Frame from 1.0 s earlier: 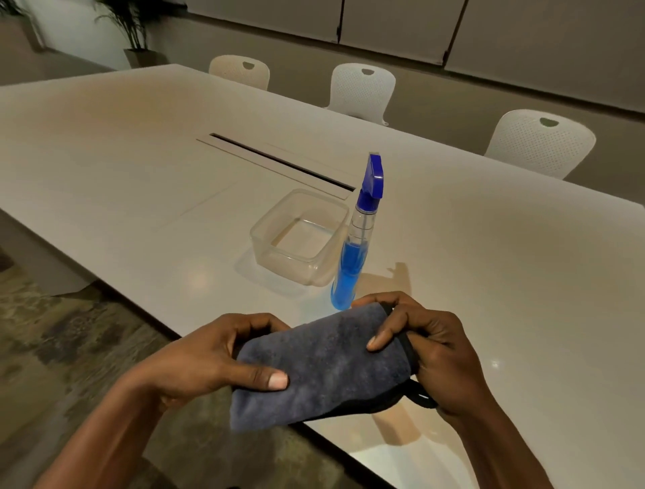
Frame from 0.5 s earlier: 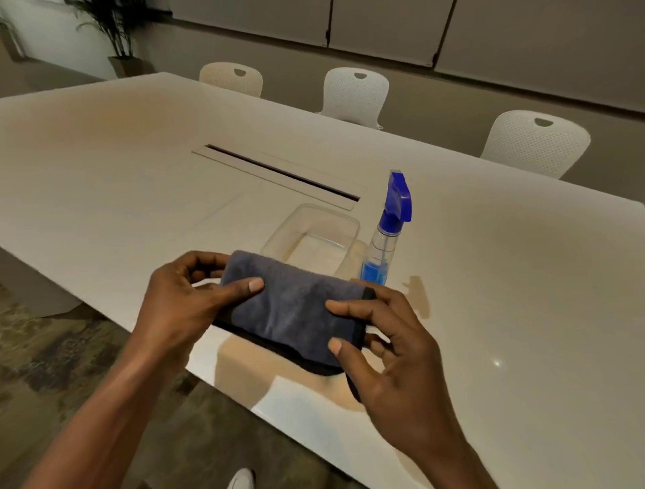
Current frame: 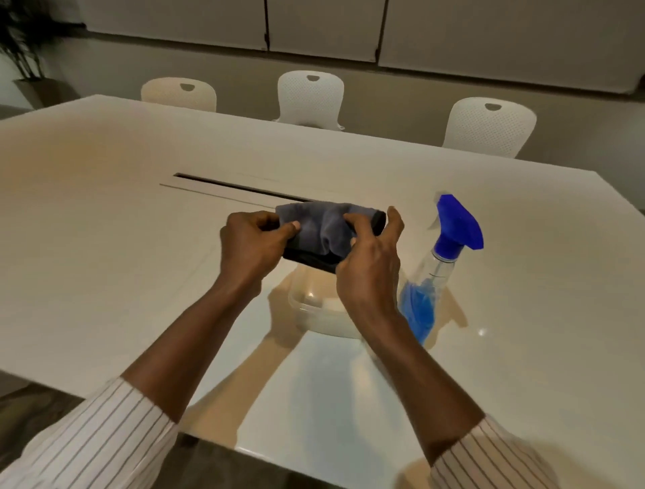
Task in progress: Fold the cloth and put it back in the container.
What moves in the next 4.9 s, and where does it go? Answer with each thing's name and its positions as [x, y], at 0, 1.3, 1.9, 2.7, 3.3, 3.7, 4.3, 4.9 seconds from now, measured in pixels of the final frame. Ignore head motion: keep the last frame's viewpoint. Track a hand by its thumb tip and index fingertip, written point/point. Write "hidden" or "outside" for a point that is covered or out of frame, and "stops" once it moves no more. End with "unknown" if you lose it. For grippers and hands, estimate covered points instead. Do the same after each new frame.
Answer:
gray cloth: [324, 232] [342, 255] [339, 257] [355, 260] stops
blue spray bottle: [433, 274] [433, 274] [433, 274] [433, 274] [434, 284] [447, 277] [366, 211] [335, 257]
left hand: [295, 222]/[291, 222] [328, 251]/[323, 236] [328, 259]/[320, 236] [396, 266]/[390, 254] [444, 290]/[427, 258] [332, 267]/[324, 261] [304, 273]/[297, 280] [295, 275]/[289, 288]
right hand: [343, 254]/[352, 216] [354, 262]/[366, 248] [350, 266]/[355, 262] [413, 326]/[441, 328] [415, 312]/[438, 293] [436, 308]/[448, 281] [363, 244]/[373, 215] [328, 284]/[344, 259]

